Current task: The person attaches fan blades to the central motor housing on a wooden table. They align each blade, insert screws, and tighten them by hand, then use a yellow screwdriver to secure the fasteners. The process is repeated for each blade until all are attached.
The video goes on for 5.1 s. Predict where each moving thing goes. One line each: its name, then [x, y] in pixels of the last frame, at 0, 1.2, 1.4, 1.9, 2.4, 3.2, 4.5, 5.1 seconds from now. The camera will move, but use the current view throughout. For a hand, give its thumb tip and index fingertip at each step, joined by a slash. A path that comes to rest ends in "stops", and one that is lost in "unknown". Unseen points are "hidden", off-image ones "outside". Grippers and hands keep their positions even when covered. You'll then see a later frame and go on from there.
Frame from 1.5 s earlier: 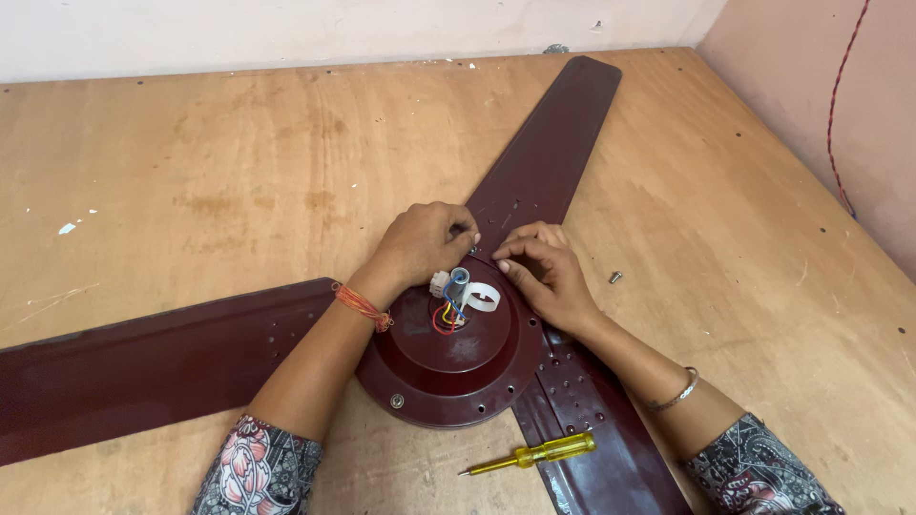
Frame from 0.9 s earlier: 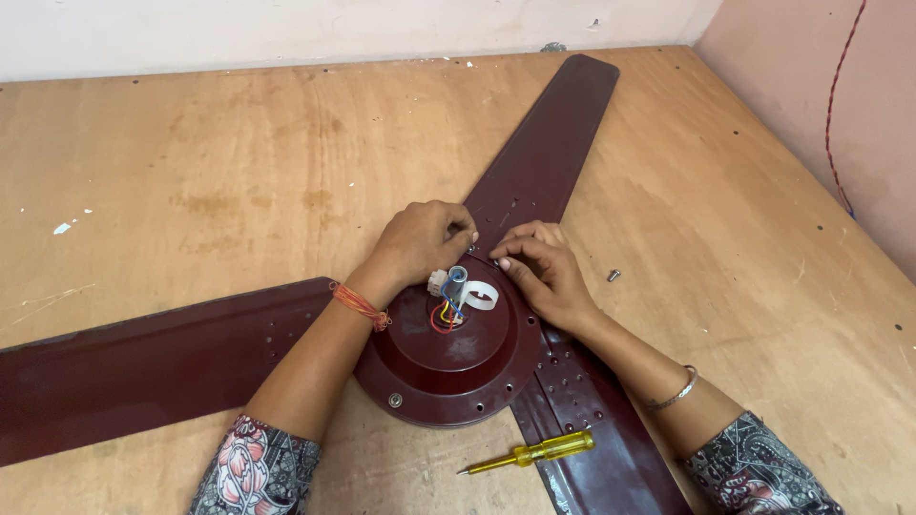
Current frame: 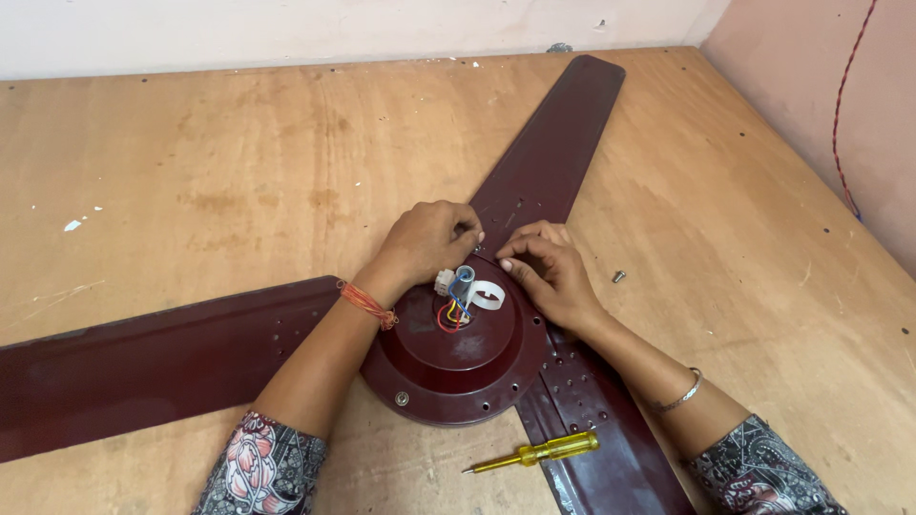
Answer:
right hand: [505, 264]/[502, 258] [508, 264]/[504, 257] [506, 264]/[508, 258] [508, 265]/[502, 258] [505, 263]/[508, 257] [505, 266]/[511, 260] [507, 261]/[507, 256] [624, 282]/[626, 260]

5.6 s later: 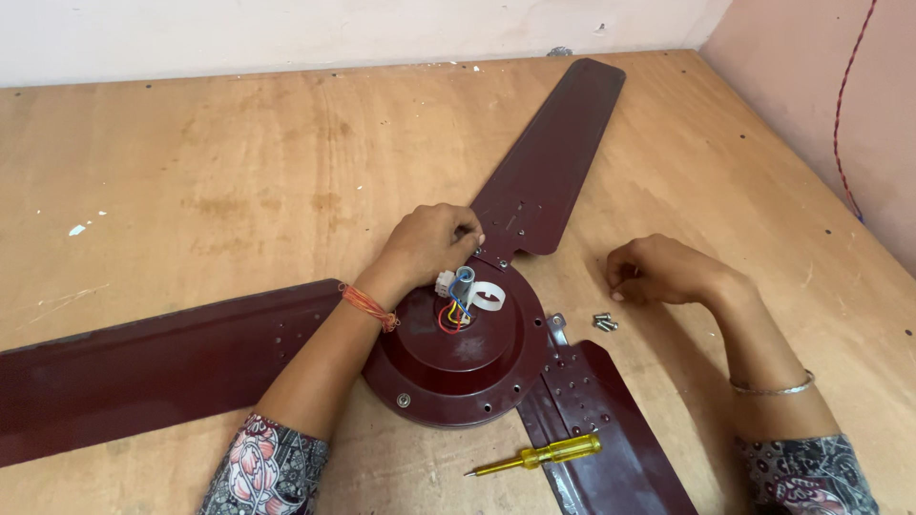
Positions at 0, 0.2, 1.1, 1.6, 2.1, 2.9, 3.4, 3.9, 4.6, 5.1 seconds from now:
maroon fan blade: [552, 156] [552, 156] [552, 156] [552, 156] [552, 156] [552, 156] [552, 156] [564, 165] [593, 184] [598, 187]
maroon fan blade: [153, 373] [153, 373] [153, 373] [153, 373] [153, 373] [140, 376] [141, 375] [138, 375] [132, 382] [130, 385]
small silver screw: [615, 293] [613, 304] [603, 252] [596, 221] hidden hidden hidden hidden hidden hidden
small silver screw: [603, 316] [603, 316] [594, 314] [594, 228] hidden hidden hidden hidden hidden hidden
right hand: [619, 298]/[624, 293] [619, 304]/[620, 302] [594, 322]/[594, 314] [603, 219]/[595, 213] [517, 279]/[512, 271] [453, 322]/[458, 294] [445, 335]/[457, 300] [445, 327]/[448, 288] [444, 326]/[461, 311] [456, 326]/[448, 303]

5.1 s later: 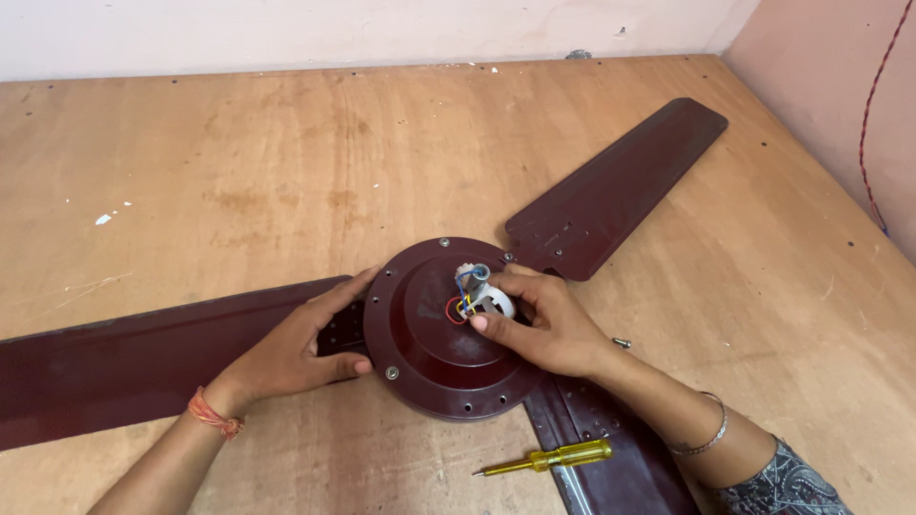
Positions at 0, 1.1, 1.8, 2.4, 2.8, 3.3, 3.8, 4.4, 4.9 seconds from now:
maroon fan blade: [163, 362] [167, 358] [169, 355] [169, 348] [167, 343] [168, 338] [163, 317] [178, 287] [174, 283]
left hand: [375, 372]/[379, 267] [382, 375]/[380, 267] [339, 377]/[333, 277] [332, 368]/[349, 284] [340, 358]/[360, 285] [341, 335]/[357, 298] [303, 305]/[320, 267] [323, 317]/[343, 285] [307, 311]/[329, 278]
right hand: [475, 319]/[467, 297] [477, 316]/[471, 278] [461, 334]/[478, 285] [465, 333]/[478, 288] [464, 332]/[479, 292] [467, 329]/[488, 299] [467, 328]/[480, 287] stops

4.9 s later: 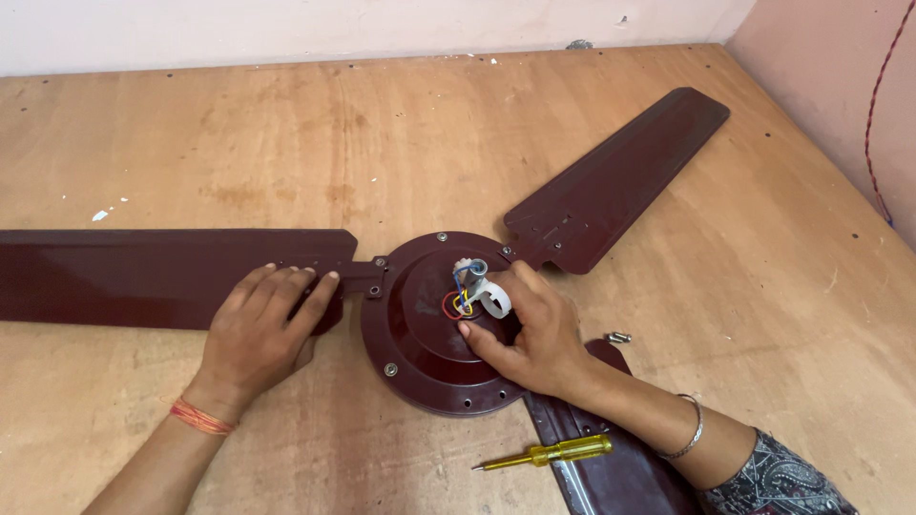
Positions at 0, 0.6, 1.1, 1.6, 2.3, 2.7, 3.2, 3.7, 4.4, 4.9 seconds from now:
maroon fan blade: [175, 279] [167, 271] [169, 259] [171, 250] stops
left hand: [307, 307]/[329, 274] [319, 310]/[343, 281] [323, 313]/[345, 281] [325, 315]/[350, 279] [330, 311]/[348, 277] [330, 314]/[347, 279] [330, 314]/[349, 279] [323, 316]/[350, 286] [448, 464]/[468, 440] [451, 488]/[480, 475]
right hand: [466, 324]/[479, 284] [467, 324]/[480, 284] [467, 326]/[478, 283] [468, 325]/[480, 284] [466, 324]/[478, 283] [468, 325]/[479, 283] [469, 325]/[480, 284] [488, 319]/[513, 252] [491, 402]/[450, 417] [484, 416]/[445, 428]

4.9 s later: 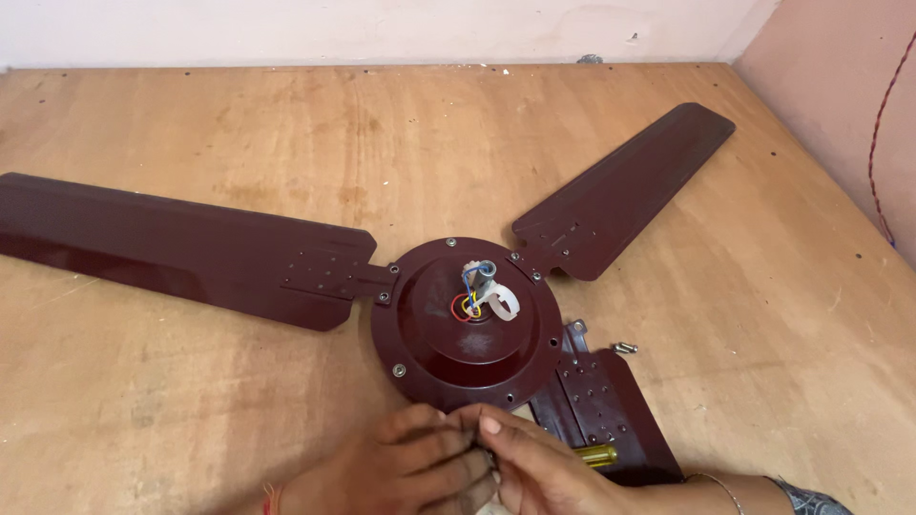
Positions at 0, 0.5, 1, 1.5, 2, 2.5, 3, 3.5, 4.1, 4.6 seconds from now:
left hand: [457, 492]/[486, 480] [458, 496]/[476, 478] [405, 370]/[422, 353] [382, 250]/[381, 242] [391, 260]/[390, 254] [392, 261]/[392, 257] [394, 260]/[393, 260] [395, 273]/[399, 267] [398, 273]/[386, 268] [400, 276]/[382, 270]
right hand: [491, 420]/[452, 431] [485, 415]/[436, 425] [460, 439]/[423, 475] [424, 511]/outside [430, 512]/outside stops

